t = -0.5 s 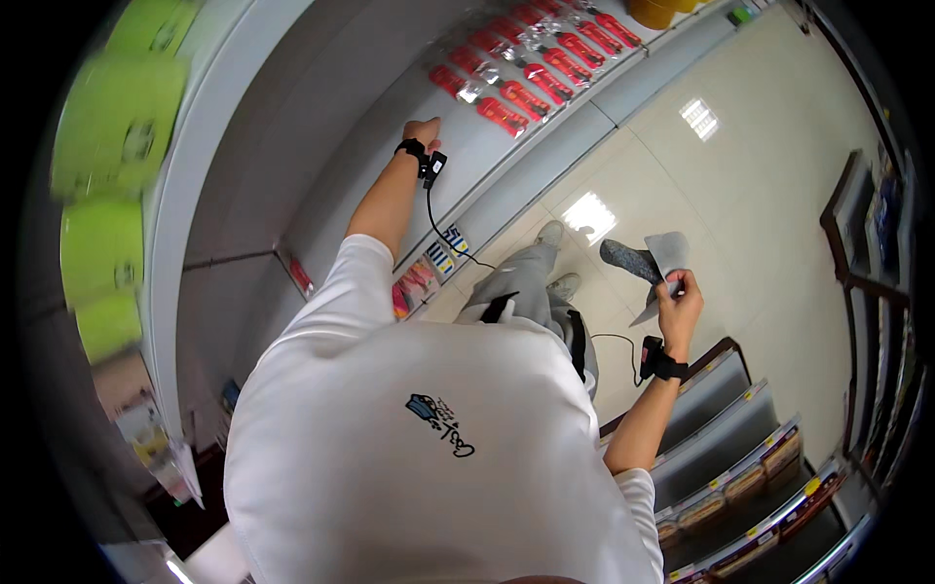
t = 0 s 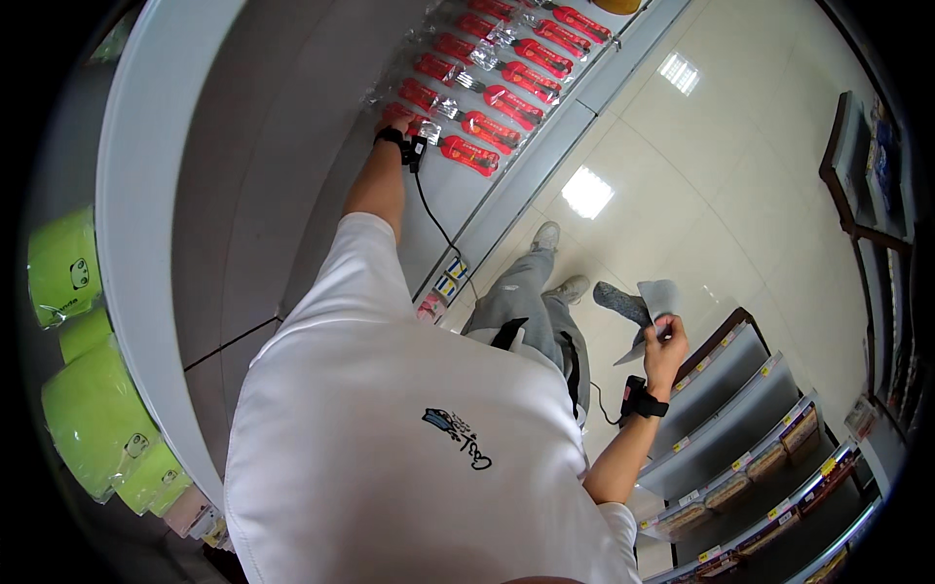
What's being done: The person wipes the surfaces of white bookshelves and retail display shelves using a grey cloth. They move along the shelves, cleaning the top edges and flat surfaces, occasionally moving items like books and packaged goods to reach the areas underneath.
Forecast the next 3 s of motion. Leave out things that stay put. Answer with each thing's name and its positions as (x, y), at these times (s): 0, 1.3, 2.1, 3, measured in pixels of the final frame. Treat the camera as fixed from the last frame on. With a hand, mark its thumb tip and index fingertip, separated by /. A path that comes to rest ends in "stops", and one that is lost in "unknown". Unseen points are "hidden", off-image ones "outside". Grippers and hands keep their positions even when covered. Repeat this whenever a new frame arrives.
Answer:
grey cloth: (643, 310) (589, 316) (611, 329) (664, 292)
red item in clear plastic packet: (402, 118) (306, 303) (299, 360) (299, 360)
red item in clear plastic packet: (467, 153) (467, 153) (467, 153) (437, 186)
left hand: (414, 111)/(403, 113) (313, 287)/(317, 288) (368, 220)/(342, 212) (403, 164)/(398, 164)
right hand: (655, 325)/(662, 322) (609, 329)/(615, 327) (628, 339)/(635, 336) (678, 295)/(682, 290)

